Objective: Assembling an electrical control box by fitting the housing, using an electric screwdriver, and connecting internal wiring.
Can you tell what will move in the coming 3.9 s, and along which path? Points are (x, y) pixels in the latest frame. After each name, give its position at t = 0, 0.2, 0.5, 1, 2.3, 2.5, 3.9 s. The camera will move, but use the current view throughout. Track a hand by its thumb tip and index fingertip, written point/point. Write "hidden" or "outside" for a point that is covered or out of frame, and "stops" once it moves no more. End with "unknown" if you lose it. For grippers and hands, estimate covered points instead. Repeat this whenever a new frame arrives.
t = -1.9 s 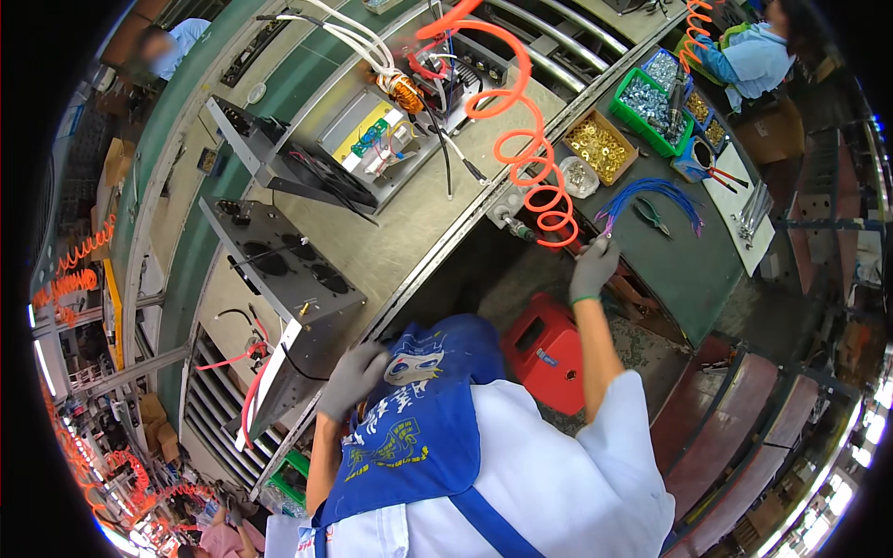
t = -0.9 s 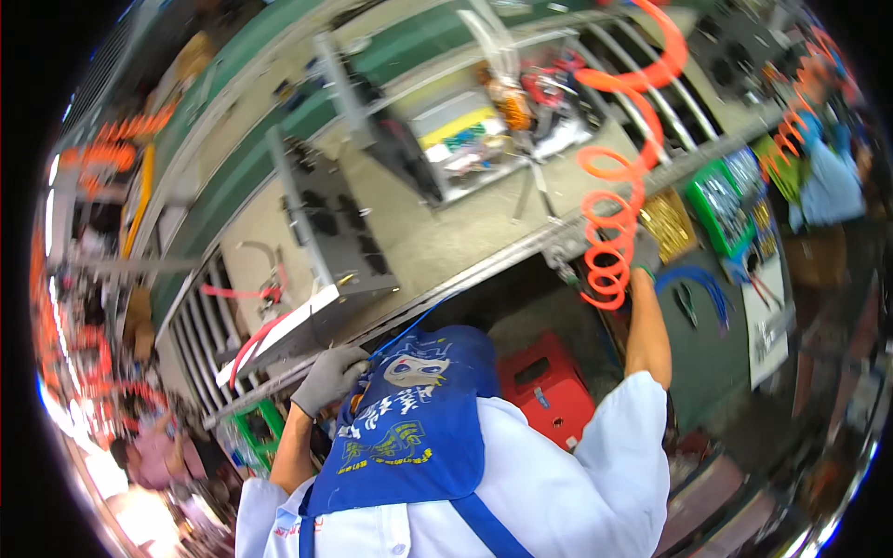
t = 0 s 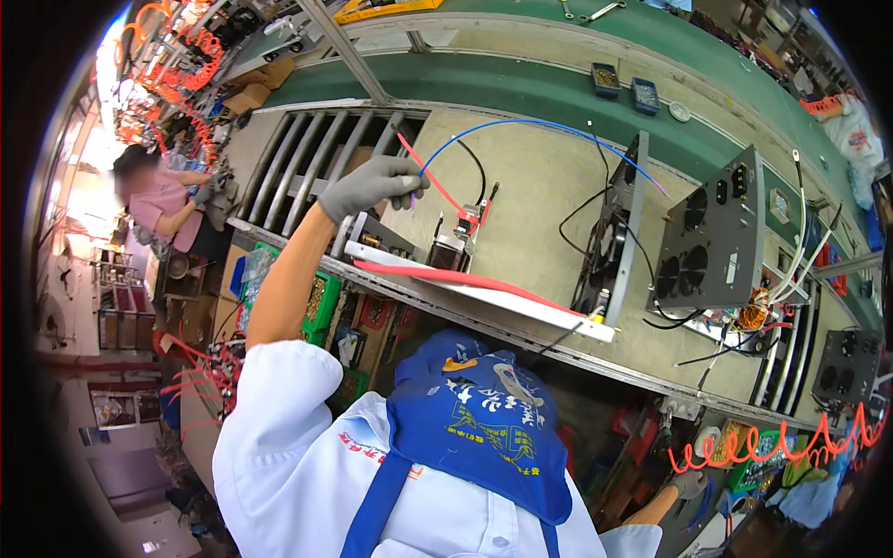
thin blue wire: (537, 121) (488, 142) (486, 161) (444, 169) (444, 208) (446, 210) (433, 198)
left hand: (418, 182)/(425, 188) (437, 175)/(441, 183) (451, 207)/(453, 217) (411, 214)/(416, 224) (393, 233)/(396, 241) (391, 234)/(392, 241) (393, 225)/(398, 236)
right hand: (686, 436)/(688, 435) (677, 477)/(680, 476) (659, 479)/(665, 476) (482, 234)/(478, 224) (395, 263)/(394, 270) (389, 259)/(388, 267) (397, 254)/(399, 271)

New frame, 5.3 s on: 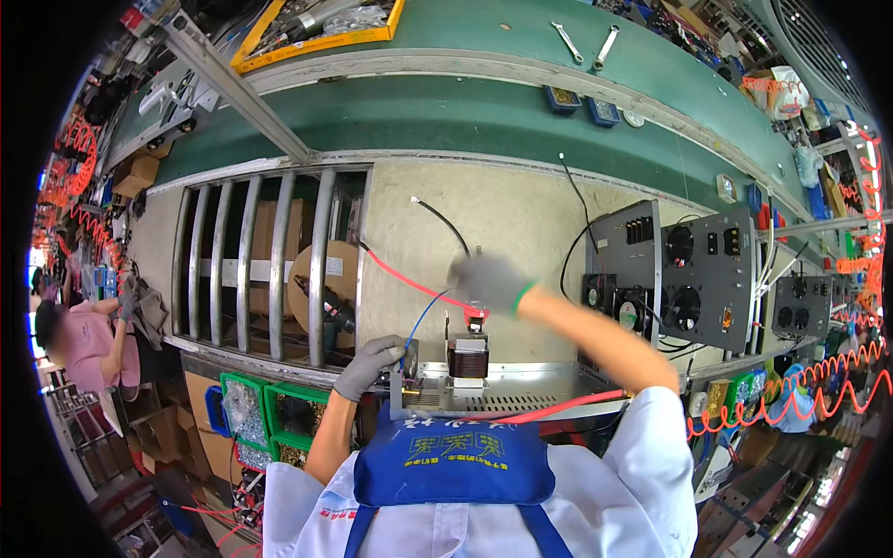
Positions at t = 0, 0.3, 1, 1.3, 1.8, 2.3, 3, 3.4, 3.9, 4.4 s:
small silver wrench: (567, 43) (567, 43) (433, 344) (416, 359) (412, 355) (421, 350) (403, 358) (405, 359) (406, 358) (539, 59)
left hand: (407, 348)/(415, 352) (403, 354)/(412, 355) (400, 347)/(407, 353) (396, 343)/(403, 349) (398, 344)/(403, 352) (395, 344)/(402, 352) (392, 345)/(394, 357) (395, 345)/(398, 360) (390, 349)/(391, 362) (406, 340)/(415, 346)
right hand: (469, 281)/(470, 271) (573, 81)/(566, 56) (438, 328)/(438, 324) (409, 355)/(413, 351) (409, 340)/(411, 348) (420, 328)/(420, 343) (395, 356)/(406, 353) (402, 344)/(409, 348) (404, 340)/(410, 343) (530, 70)/(534, 59)

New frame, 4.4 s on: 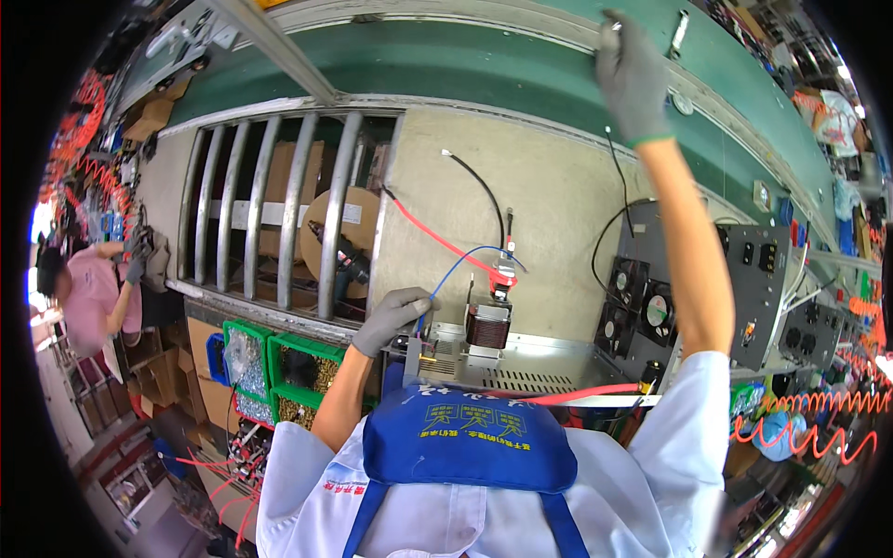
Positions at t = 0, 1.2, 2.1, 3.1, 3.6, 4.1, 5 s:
thin blue wire: (463, 257) (427, 302) stops
small silver wrench: (614, 25) (602, 6) stops
red cable with black sleeve and ring lug: (435, 237) (409, 287) (414, 282) (432, 263) (456, 275) (464, 270) (467, 263)
left hand: (426, 301)/(434, 307) (395, 278)/(411, 283) (408, 278)/(415, 278) (438, 287)/(441, 278) (445, 279)/(443, 272) (446, 282)/(455, 270) (456, 274)/(459, 262)
right hand: (603, 34)/(606, 23) (440, 288)/(438, 284) (451, 285)/(451, 290) (413, 262)/(429, 260) (460, 267)/(458, 268) (467, 252)/(467, 258) (466, 246)/(466, 251)

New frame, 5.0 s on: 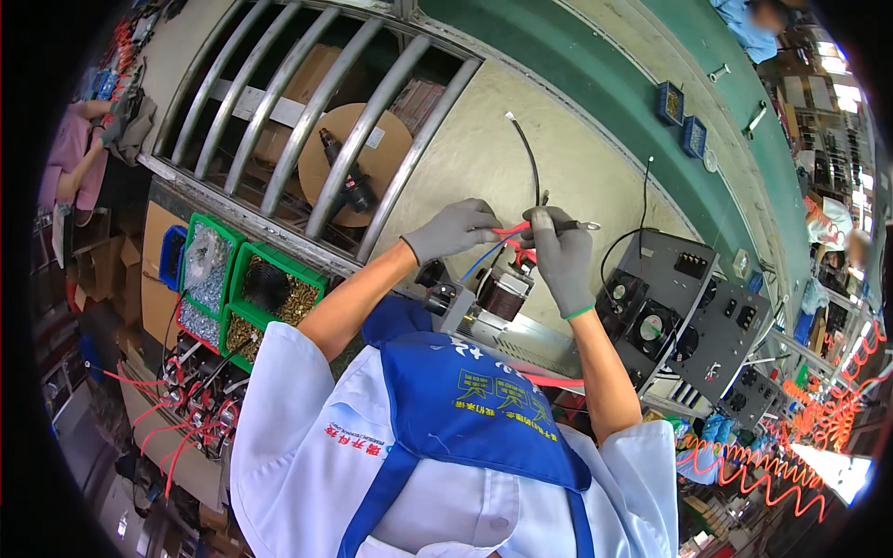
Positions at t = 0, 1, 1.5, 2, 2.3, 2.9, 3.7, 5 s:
red cable with black sleeve and ring lug: (515, 229) (514, 237) (519, 242) (518, 242) (513, 235) (509, 243) (519, 240) (498, 236)
left hand: (492, 235)/(495, 224) (506, 246)/(503, 235) (508, 245)/(507, 237) (505, 246)/(505, 236) (502, 239)/(500, 228) (493, 247)/(505, 235) (505, 243)/(510, 232) (494, 237)/(495, 232)
right hand: (538, 213)/(527, 218) (589, 261)/(555, 245) (572, 267)/(561, 261) (546, 284)/(555, 290) (497, 289)/(499, 299) (518, 261)/(503, 290) (508, 307)/(506, 317) (488, 281)/(491, 281)

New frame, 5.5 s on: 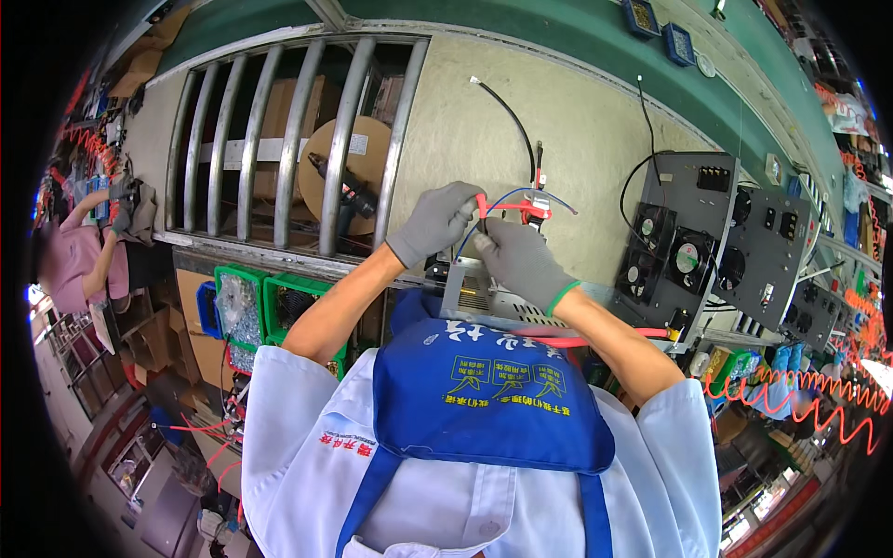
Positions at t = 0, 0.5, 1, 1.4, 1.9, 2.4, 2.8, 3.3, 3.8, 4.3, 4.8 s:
red cable with black sleeve and ring lug: (481, 201) (485, 210) (464, 207) (454, 203) (455, 204) (458, 205) (457, 203) (465, 199) (469, 211) (470, 205) (473, 202)
left hand: (477, 203)/(482, 197) (480, 210)/(483, 203) (464, 205)/(469, 198) (457, 202)/(465, 190) (465, 208)/(467, 196) (457, 208)/(464, 189) (462, 208)/(469, 192) (462, 194)/(483, 192) (470, 202)/(475, 207) (469, 197)/(481, 202) (471, 193)/(486, 194)
right hand: (480, 243)/(491, 247) (469, 265)/(477, 282) (452, 263)/(456, 280) (451, 255)/(458, 259) (450, 261)/(458, 268) (453, 258)/(456, 263) (455, 257)/(454, 256) (458, 257)/(459, 252) (459, 263)/(463, 262) (466, 215)/(479, 219) (482, 205)/(488, 215)

